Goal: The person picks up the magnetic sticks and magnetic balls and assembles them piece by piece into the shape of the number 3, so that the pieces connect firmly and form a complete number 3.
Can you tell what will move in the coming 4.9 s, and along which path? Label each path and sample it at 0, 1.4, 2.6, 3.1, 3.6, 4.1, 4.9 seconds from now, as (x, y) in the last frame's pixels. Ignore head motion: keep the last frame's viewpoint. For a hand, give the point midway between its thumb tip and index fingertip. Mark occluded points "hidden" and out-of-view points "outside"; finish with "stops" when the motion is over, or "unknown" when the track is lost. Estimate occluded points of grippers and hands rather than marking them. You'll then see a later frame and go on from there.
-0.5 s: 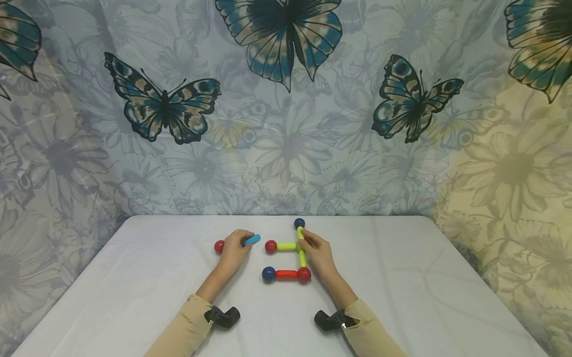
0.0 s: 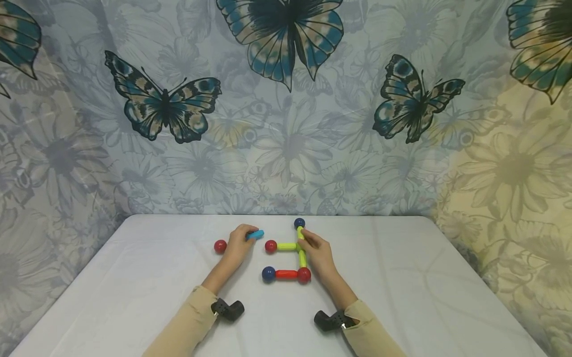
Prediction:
light blue magnetic stick: (256, 235) (280, 223) (286, 223) stops
left hand: (263, 234) (288, 223) (295, 223) (293, 223) (288, 221) (281, 224) (259, 230)

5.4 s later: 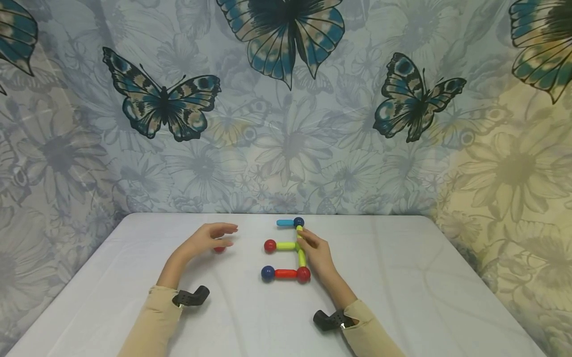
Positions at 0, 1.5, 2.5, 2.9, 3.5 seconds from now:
red magnetic ball: (219, 248) (226, 237) (247, 225) (255, 222) (267, 222)
left hand: (242, 235) (236, 239) (257, 225) (266, 222) (277, 222)

